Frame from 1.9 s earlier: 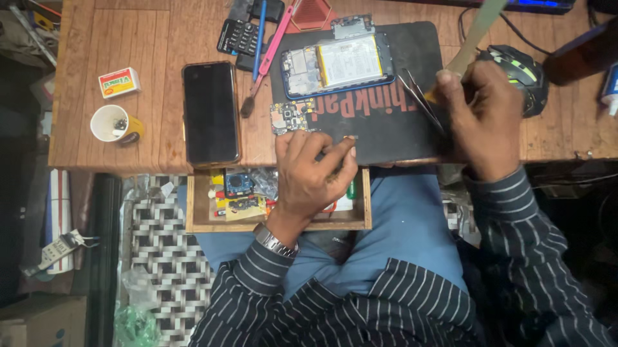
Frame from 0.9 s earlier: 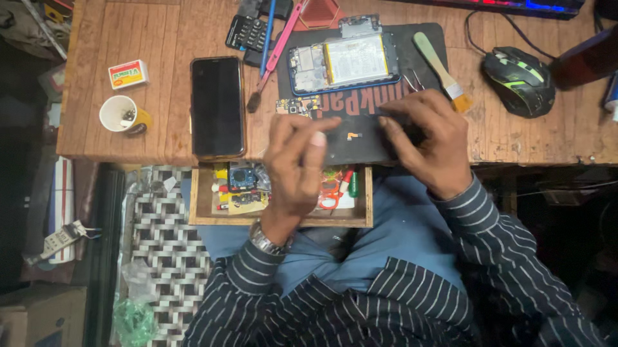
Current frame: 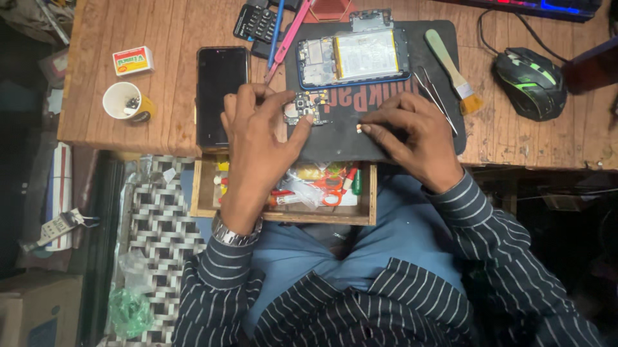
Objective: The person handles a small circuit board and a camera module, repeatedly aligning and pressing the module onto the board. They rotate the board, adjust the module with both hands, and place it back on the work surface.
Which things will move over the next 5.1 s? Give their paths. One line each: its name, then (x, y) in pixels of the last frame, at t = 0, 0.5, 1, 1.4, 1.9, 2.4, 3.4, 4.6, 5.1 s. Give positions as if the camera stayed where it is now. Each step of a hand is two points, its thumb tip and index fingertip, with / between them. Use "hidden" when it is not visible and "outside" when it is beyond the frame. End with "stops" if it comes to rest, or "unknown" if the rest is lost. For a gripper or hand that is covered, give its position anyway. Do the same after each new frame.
tiny camera module with orange flex cable: (361, 128) (363, 122) (365, 116) (366, 111) stops
left hand: (307, 122)/(292, 97) (300, 114)/(293, 105) (301, 110)/(293, 102) (288, 103)/(280, 97) (292, 110)/(284, 104) (295, 112)/(289, 108) (289, 105)/(287, 85) (302, 125)/(306, 85) (354, 139)/(357, 115)
right hand: (370, 129)/(367, 117) (355, 114)/(353, 98) (353, 101)/(349, 86) (390, 85)/(383, 70) (338, 102)/(325, 85) (323, 109)/(322, 101) (346, 118)/(344, 106) (334, 117)/(330, 108) (396, 93)/(394, 85)

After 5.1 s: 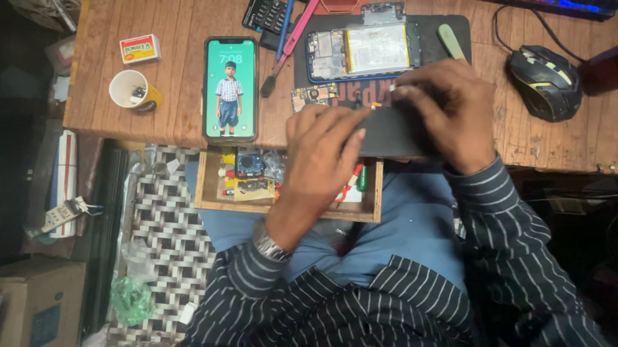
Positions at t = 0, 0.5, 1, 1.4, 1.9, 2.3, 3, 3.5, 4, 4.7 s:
small phone circuit board: (314, 97) (314, 97) (314, 97) (330, 101) (327, 108) (327, 116) (335, 98) (353, 100) stops
tiny camera module with orange flex cable: (375, 106) (371, 106) (374, 93) (380, 90) stops
left hand: (360, 135)/(365, 111) (365, 107)/(370, 91) (368, 113)/(365, 101) (342, 122)/(323, 84) (330, 129)/(316, 90) (333, 133)/(316, 95) (332, 107)/(325, 88) (348, 100)/(345, 82) (353, 101)/(348, 82) (357, 111)/(349, 82)
right hand: (405, 89)/(403, 81) (384, 110)/(385, 98) (384, 95)/(384, 84) (397, 86)/(400, 75) (396, 88)/(395, 79) (395, 91)/(392, 78) (390, 102)/(390, 91) (383, 114)/(379, 103) (378, 120)/(375, 108) (377, 119)/(375, 108)

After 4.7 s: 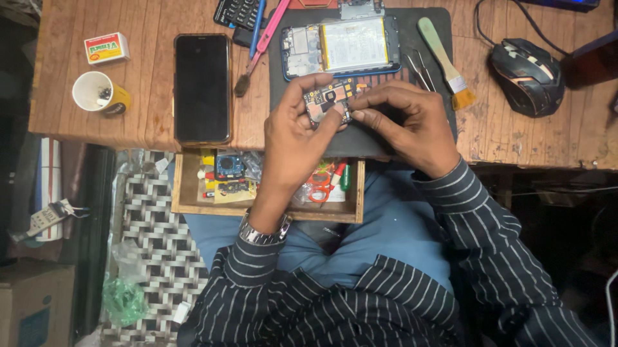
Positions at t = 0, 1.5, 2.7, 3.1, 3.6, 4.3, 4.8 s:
small phone circuit board: (328, 104) (326, 104) (325, 107) (325, 106) (324, 107) (324, 106) (314, 105)
left hand: (340, 108)/(331, 78) (341, 119)/(331, 80) (344, 120)/(327, 81) (342, 122)/(317, 73) (340, 120)/(314, 73) (345, 123)/(330, 81) (333, 112)/(315, 81)
right hand: (361, 116)/(358, 104) (359, 114)/(355, 102) (360, 118)/(355, 104) (360, 118)/(356, 104) (358, 124)/(355, 102) (360, 121)/(356, 96) (400, 77)/(405, 69)

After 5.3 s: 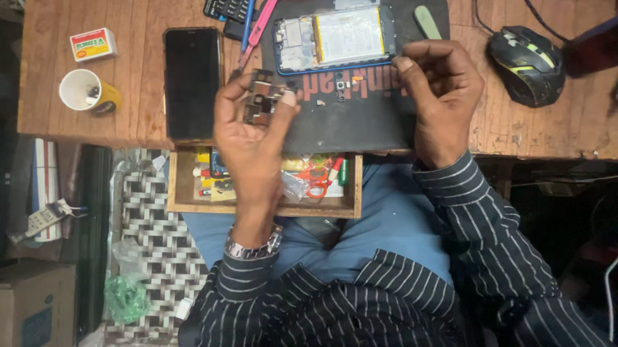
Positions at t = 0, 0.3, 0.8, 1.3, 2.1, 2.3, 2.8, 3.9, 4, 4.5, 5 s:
small phone circuit board: (267, 99) (262, 102) (272, 100) (288, 95) (309, 103) (312, 106) (320, 112) stops
tiny camera module with orange flex cable: (356, 80) (356, 80) (356, 80) (356, 80) (360, 75) (360, 78) (334, 103) stops
left hand: (289, 100)/(258, 76) (282, 100)/(256, 77) (292, 99)/(269, 78) (296, 100)/(285, 72) (308, 110)/(304, 80) (312, 110)/(308, 77) (322, 118)/(319, 89) (328, 118)/(319, 89) (328, 117)/(321, 88) (325, 114)/(312, 84) (326, 114)/(316, 86)
right hand: (402, 63)/(409, 54) (383, 76)/(386, 67) (387, 74)/(390, 63) (378, 80)/(375, 64) (376, 75)/(376, 72) (374, 79)/(375, 74) (354, 104)/(352, 97) (347, 110)/(346, 96) (346, 111)/(345, 97) (362, 91)/(359, 73) (347, 111)/(345, 97)

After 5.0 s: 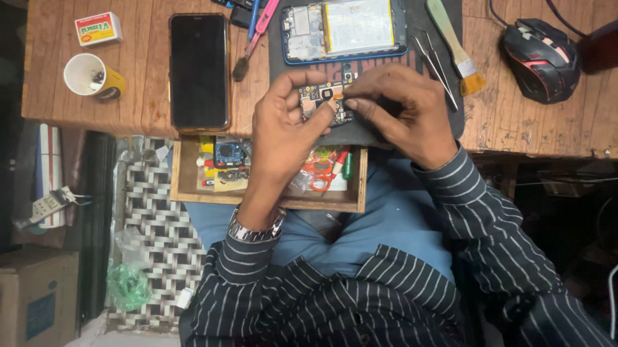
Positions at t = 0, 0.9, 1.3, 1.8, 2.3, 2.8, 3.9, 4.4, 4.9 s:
left hand: (332, 107)/(322, 78) (332, 108)/(323, 80) (328, 109)/(320, 79) (326, 99)/(314, 73) (327, 99)/(317, 76) (321, 95)/(320, 69) (315, 102)/(316, 80) (319, 88)/(314, 84) (326, 82)/(329, 74)
right hand: (353, 104)/(351, 90) (354, 103)/(352, 92) (349, 103)/(349, 87) (343, 123)/(340, 95) (346, 124)/(337, 98) (352, 117)/(344, 92) (353, 124)/(335, 96) (357, 126)/(333, 98) (367, 123)/(339, 93)

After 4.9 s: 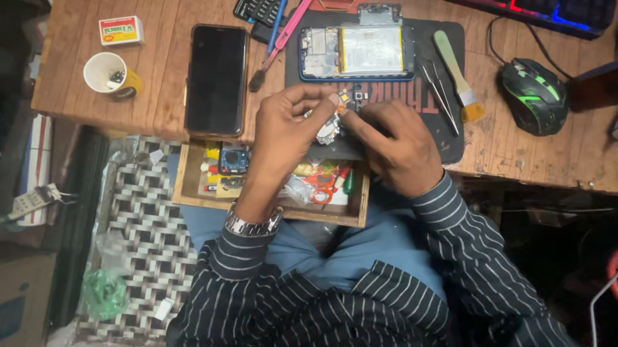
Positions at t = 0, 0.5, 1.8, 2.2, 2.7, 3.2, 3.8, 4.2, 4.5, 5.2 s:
small phone circuit board: (331, 118) (332, 118) (329, 121) (330, 121) (331, 124) (326, 124) (329, 129) stops
left hand: (333, 99)/(336, 92) (335, 100)/(335, 92) (334, 103)/(333, 95) (333, 106)/(332, 95) (333, 109)/(330, 101) (318, 110)/(309, 103) (313, 116)/(307, 109) (318, 116)/(316, 106) stops
right hand: (369, 141)/(346, 111) (359, 136)/(353, 113) (367, 143)/(340, 116) (362, 138)/(342, 115) (364, 136)/(339, 114) (363, 125)/(352, 104) (356, 129)/(351, 115) (357, 134)/(349, 117) (358, 142)/(342, 123) (356, 142)/(333, 123)

